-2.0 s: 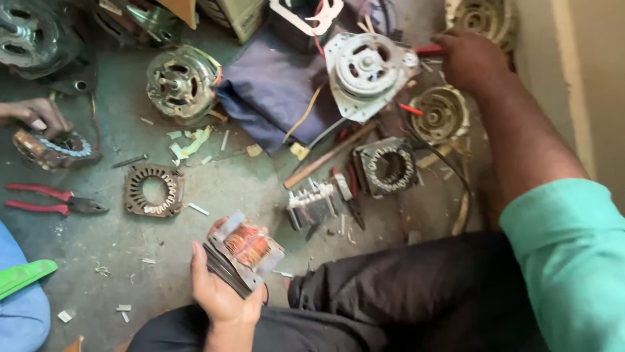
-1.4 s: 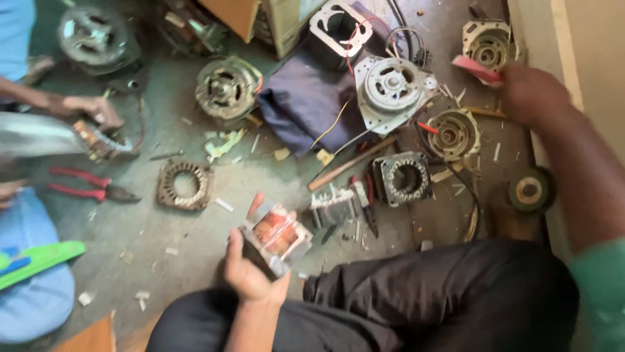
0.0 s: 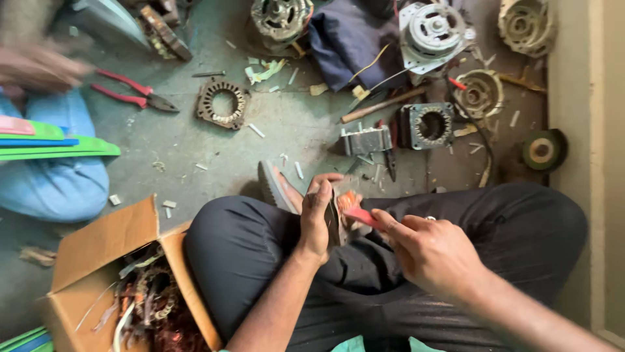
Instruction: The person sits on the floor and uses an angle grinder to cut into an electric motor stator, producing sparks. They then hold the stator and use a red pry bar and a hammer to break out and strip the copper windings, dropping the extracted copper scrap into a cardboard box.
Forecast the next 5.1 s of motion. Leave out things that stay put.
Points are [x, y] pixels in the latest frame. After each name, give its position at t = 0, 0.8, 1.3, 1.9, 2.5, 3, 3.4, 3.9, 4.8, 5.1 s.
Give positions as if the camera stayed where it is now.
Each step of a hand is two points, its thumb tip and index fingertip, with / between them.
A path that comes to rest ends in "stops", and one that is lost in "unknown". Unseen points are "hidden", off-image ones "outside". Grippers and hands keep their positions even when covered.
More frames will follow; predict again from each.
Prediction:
square stator with copper windings: [342, 213] [353, 220] [330, 193] [348, 209] [327, 192] [330, 198] [339, 210] [337, 209] [324, 202] [329, 206]
red flat pry bar: [369, 219] [387, 224] [355, 209] [377, 219] [350, 205] [379, 203] [379, 208] [373, 216] [384, 204] [373, 206]
left hand: [323, 183]/[338, 179] [337, 185]/[354, 184] [300, 172]/[321, 165] [329, 178]/[347, 176] [293, 168]/[317, 159] [288, 172]/[321, 162] [318, 197]/[336, 176] [334, 200]/[334, 176] [278, 186]/[314, 167] [294, 192]/[323, 170]
right hand: [388, 240]/[373, 210] [406, 238]/[380, 213] [360, 234]/[355, 203] [397, 237]/[370, 207] [360, 236]/[350, 199] [397, 226]/[374, 193] [405, 223]/[373, 201] [383, 241]/[374, 211] [392, 228]/[390, 210] [385, 230]/[388, 214]

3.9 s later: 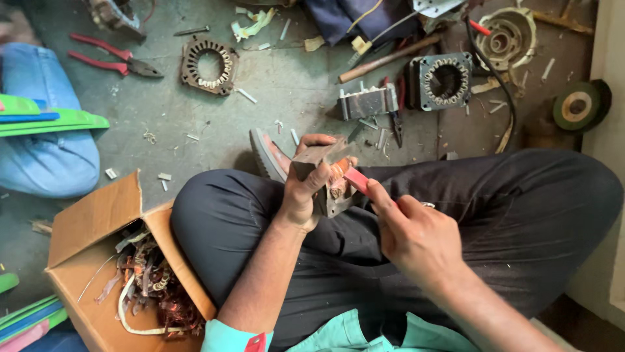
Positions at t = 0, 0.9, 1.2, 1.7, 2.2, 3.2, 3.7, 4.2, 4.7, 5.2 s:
square stator with copper windings: [330, 178] [315, 171] [319, 175] [322, 178] [316, 177] [321, 179] [320, 174] [311, 169] [316, 171] [322, 173]
red flat pry bar: [365, 187] [369, 176] [363, 178] [361, 181] [353, 189] [359, 190] [352, 185] [340, 181] [348, 187] [348, 186]
left hand: [325, 169]/[327, 141] [262, 154]/[303, 131] [278, 161]/[314, 134] [307, 171]/[319, 141] [292, 167]/[307, 139] [290, 167]/[318, 139] [305, 164]/[317, 140] [299, 156]/[302, 135] [296, 156]/[309, 134] [298, 153]/[318, 140]
right hand: [382, 212]/[372, 180] [386, 200]/[384, 180] [378, 202]/[384, 183] [393, 208]/[365, 175] [378, 209]/[364, 191] [389, 222]/[376, 196] [370, 206]/[358, 183] [352, 200]/[348, 187] [370, 210]/[360, 193] [366, 209]/[359, 190]

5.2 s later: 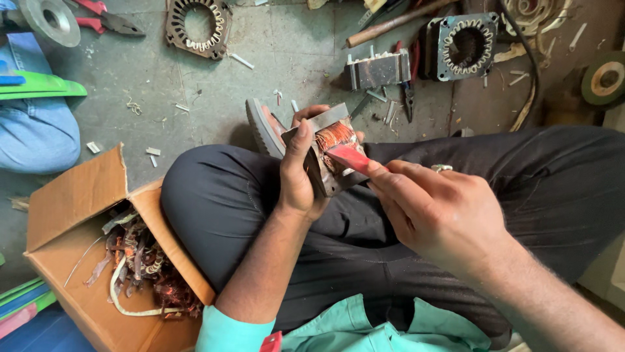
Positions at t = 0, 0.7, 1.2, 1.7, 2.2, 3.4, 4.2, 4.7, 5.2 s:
square stator with copper windings: [330, 149] [324, 146] [316, 141] [332, 149] [324, 143] [327, 144] [324, 146] [320, 145] [330, 148]
red flat pry bar: [361, 163] [348, 160] [340, 156] [363, 160] [345, 155] [371, 153] [363, 155] [359, 153] [373, 157]
left hand: [303, 125]/[325, 110] [300, 124]/[307, 106] [288, 118]/[305, 104] [303, 120]/[327, 108] [294, 118]/[315, 106] [285, 121]/[315, 104] [296, 126]/[313, 108] [281, 122]/[307, 106] [290, 127]/[319, 107]
right hand: [380, 189]/[374, 168] [356, 175]/[357, 165] [350, 170]/[352, 162] [382, 178]/[374, 161] [355, 173]/[354, 162] [394, 179]/[384, 163] [377, 171]/[374, 160] [373, 169]/[373, 164] [410, 181]/[388, 165]

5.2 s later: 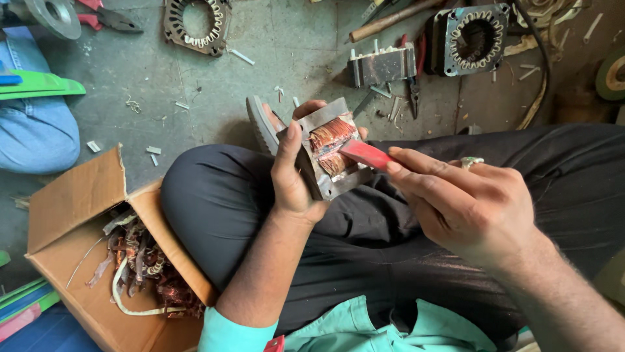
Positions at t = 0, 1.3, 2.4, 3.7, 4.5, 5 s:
square stator with copper windings: [332, 149] [326, 145] [325, 148] [338, 151] [340, 149] [362, 167]
red flat pry bar: [376, 158] [392, 154] [368, 146] [385, 159] [385, 145] [418, 155]
left hand: [290, 127]/[320, 105] [276, 124]/[314, 100] [300, 144]/[307, 104] [320, 141]/[270, 95] [361, 161]/[332, 107] [374, 183]/[364, 123]
right hand: [415, 183]/[392, 167] [418, 173]/[414, 165] [385, 155]/[377, 152] [423, 187]/[400, 169] [413, 166]/[385, 152] [438, 133]/[423, 112]

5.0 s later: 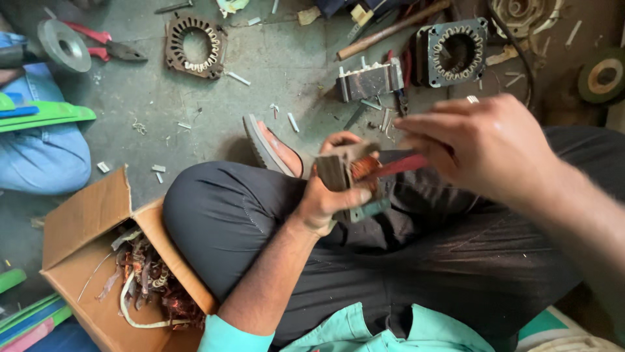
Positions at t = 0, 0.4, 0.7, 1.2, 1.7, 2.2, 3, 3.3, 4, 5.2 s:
square stator with copper windings: [352, 179] [335, 161] [334, 161] [329, 159] [331, 161] [341, 171] [325, 154] [322, 154] [328, 163] [340, 183]
red flat pry bar: [402, 165] [401, 184] [388, 184] [364, 174] [382, 153] [394, 150] [380, 158] [371, 155] [378, 147] [393, 205]
left hand: [363, 194]/[353, 137] [344, 178]/[266, 115] [352, 183]/[296, 108] [349, 181]/[328, 120] [348, 184]/[329, 126] [355, 197]/[340, 136] [328, 174]/[315, 116] [328, 173]/[310, 116] [335, 185]/[328, 126] [343, 216]/[344, 143]
right hand: [419, 144]/[404, 125] [413, 203]/[412, 177] [404, 207]/[404, 190] [384, 197]/[368, 173] [405, 159]/[375, 141] [433, 158]/[393, 146] [402, 180]/[392, 162] [393, 179]/[379, 156] [420, 158]/[377, 145] [453, 252]/[409, 204]

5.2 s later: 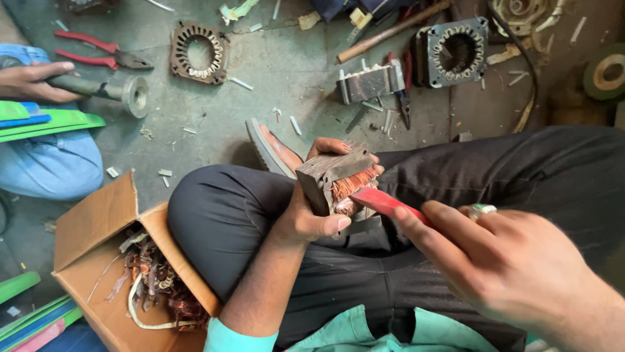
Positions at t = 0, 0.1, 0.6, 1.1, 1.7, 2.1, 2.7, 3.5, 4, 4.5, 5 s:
square stator with copper windings: [339, 186] [339, 186] [325, 164] [327, 168] [327, 169] [323, 166] [325, 169] [337, 171] [328, 171] [321, 166] [325, 160]
red flat pry bar: [393, 207] [390, 203] [389, 180] [383, 190] [370, 184] [370, 178] [373, 176] [384, 158] [379, 171] [361, 175] [376, 171]
left hand: [342, 219]/[343, 146] [342, 214]/[342, 143] [327, 193]/[318, 125] [335, 200]/[322, 128] [336, 197]/[297, 120] [328, 196]/[303, 122] [332, 198]/[298, 120] [339, 192]/[329, 126] [330, 194]/[321, 126] [330, 189]/[316, 126] [347, 182]/[314, 128]
right hand: [454, 254]/[408, 206] [446, 245]/[406, 200] [417, 199]/[409, 188] [439, 218]/[397, 190] [409, 209]/[380, 186] [410, 200]/[389, 179] [427, 204]/[379, 176] [434, 172]/[399, 157] [428, 189]/[394, 173] [387, 192]/[373, 174] [380, 183]/[377, 165]

